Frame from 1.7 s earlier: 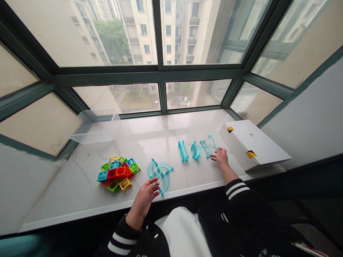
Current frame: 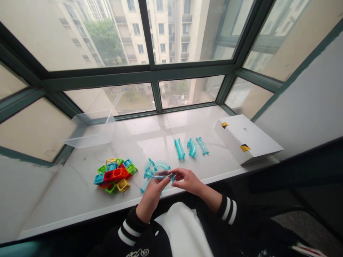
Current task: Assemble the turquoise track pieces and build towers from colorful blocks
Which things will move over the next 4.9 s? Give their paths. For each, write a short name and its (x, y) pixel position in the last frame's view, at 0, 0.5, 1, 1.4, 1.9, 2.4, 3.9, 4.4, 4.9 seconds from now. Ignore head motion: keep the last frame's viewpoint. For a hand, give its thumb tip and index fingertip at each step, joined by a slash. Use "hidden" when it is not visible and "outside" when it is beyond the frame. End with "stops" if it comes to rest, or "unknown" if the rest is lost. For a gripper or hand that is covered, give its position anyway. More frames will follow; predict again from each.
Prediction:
wavy turquoise track piece: (162, 176) (207, 139) (202, 143) stops
left hand: (170, 177)/(168, 173) (161, 176)/(161, 174) (161, 177)/(161, 175) (162, 178)/(161, 175) (162, 178)/(161, 176) (162, 179)/(162, 177) (160, 179)/(160, 177) (156, 178)/(156, 177) (131, 180)/(128, 194)
right hand: (172, 186)/(169, 174) (208, 145)/(212, 144) (202, 146)/(208, 146) (202, 149)/(207, 147) (202, 150)/(207, 148) (203, 153)/(208, 150) (206, 157)/(210, 152) (193, 170)/(195, 175) (186, 174)/(188, 178)

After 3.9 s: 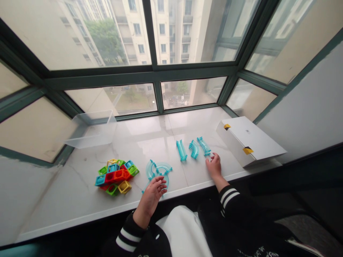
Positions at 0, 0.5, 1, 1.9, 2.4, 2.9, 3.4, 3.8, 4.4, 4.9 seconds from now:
straight turquoise track piece: (153, 178) (153, 178) (153, 178) (151, 182) (148, 177) (166, 175) (165, 176) (169, 173) (179, 154) (183, 146)
left hand: (163, 181)/(162, 178) (158, 181)/(158, 179) (132, 182)/(130, 196) (149, 190)/(149, 181) (145, 185)/(147, 180) (165, 189)/(161, 176) (162, 183)/(166, 182) (169, 186)/(170, 187) (179, 167)/(178, 167) (183, 161)/(183, 154)
right hand: (208, 159)/(212, 154) (196, 172)/(197, 176) (188, 176)/(190, 180) (189, 176)/(190, 180) (188, 176)/(190, 179) (170, 194)/(161, 184) (172, 189)/(168, 179) (174, 186)/(171, 178) (184, 167)/(180, 160) (188, 156)/(184, 152)

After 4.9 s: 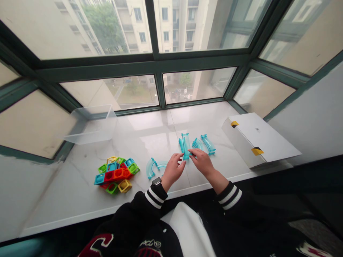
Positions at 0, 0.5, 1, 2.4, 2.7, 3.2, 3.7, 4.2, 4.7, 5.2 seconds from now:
curved turquoise track piece: (166, 186) (166, 186) (166, 186) (166, 186) (166, 186) (166, 186) (166, 186) (156, 183) (151, 177) (163, 180)
left hand: (185, 161)/(186, 154) (186, 163)/(186, 154) (185, 163)/(185, 154) (185, 162)/(185, 153) (169, 163)/(169, 156) (150, 185)/(149, 179) (160, 190)/(162, 189) (152, 183)/(152, 186) (149, 182)/(150, 183) (160, 182)/(161, 184)
right hand: (191, 155)/(186, 151) (190, 154)/(186, 151) (190, 154)/(186, 151) (190, 154)/(186, 151) (190, 154)/(187, 151) (186, 181)/(180, 179) (177, 182)/(172, 170) (176, 182)/(172, 171) (178, 186)/(172, 176) (176, 175)/(175, 170)

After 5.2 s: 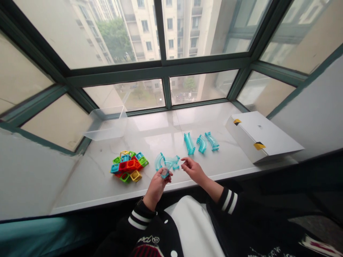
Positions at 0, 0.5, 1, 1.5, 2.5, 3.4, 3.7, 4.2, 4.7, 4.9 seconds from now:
curved turquoise track piece: (171, 166) (177, 167) (178, 161) (200, 146) (202, 140) stops
left hand: (168, 170)/(169, 173) (171, 171)/(171, 174) (175, 169)/(174, 169) (199, 157)/(198, 151) (210, 153)/(201, 142) (209, 155)/(200, 143) (208, 154)/(199, 143) (208, 155)/(199, 143) (190, 153)/(189, 146) (172, 152)/(170, 146)
right hand: (182, 165)/(181, 162) (184, 165)/(184, 163) (179, 176)/(179, 172) (202, 158)/(200, 157) (206, 148)/(205, 147) (205, 148)/(203, 147) (205, 148)/(203, 148) (205, 149)/(203, 148) (207, 150)/(206, 143) (207, 155)/(209, 151)

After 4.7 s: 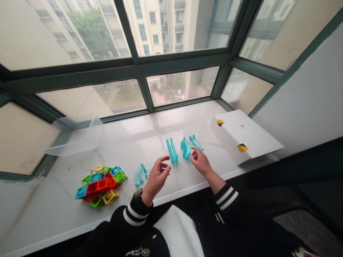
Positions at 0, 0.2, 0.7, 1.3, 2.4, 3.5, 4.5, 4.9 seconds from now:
curved turquoise track piece: (154, 174) (154, 174) (154, 174) (158, 176) (164, 179) (162, 184) (169, 174) (183, 159)
curved turquoise track piece: (138, 174) (138, 174) (138, 174) (143, 176) (149, 181) (148, 178) stops
left hand: (170, 166)/(169, 157) (149, 168)/(147, 160) (130, 189)/(130, 182) (141, 189)/(142, 180) (150, 191)/(149, 184) (149, 190)/(152, 186) (158, 179)/(159, 166) (173, 166)/(169, 152)
right hand: (191, 157)/(191, 149) (192, 162)/(194, 158) (181, 180)/(178, 179) (170, 185)/(165, 181) (173, 187)/(173, 184) (173, 187)/(171, 185) (181, 185)/(179, 180) (192, 173)/(192, 171)

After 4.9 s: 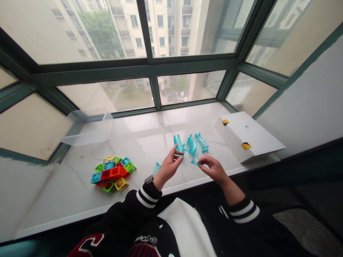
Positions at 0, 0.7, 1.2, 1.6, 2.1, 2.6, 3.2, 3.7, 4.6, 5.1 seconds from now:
curved turquoise track piece: (190, 152) (194, 142) stops
curved turquoise track piece: (156, 168) (156, 168) (156, 168) (156, 168) (156, 168) (156, 168) (156, 168) (157, 173) (144, 165) (166, 168)
left hand: (182, 157)/(178, 145) (196, 155)/(192, 144) (196, 153)/(191, 143) (196, 153)/(191, 143) (196, 154)/(191, 143) (192, 155)/(191, 145) (151, 169)/(149, 163) (161, 183)/(159, 178) (147, 174)/(144, 171) (162, 181)/(162, 172)
right hand: (199, 164)/(199, 163) (199, 150)/(197, 149) (197, 149)/(196, 148) (197, 149)/(195, 148) (197, 149)/(195, 148) (197, 150)/(195, 145) (196, 165)/(196, 167) (185, 177)/(184, 178) (185, 178)/(184, 179) (178, 167)/(174, 160)

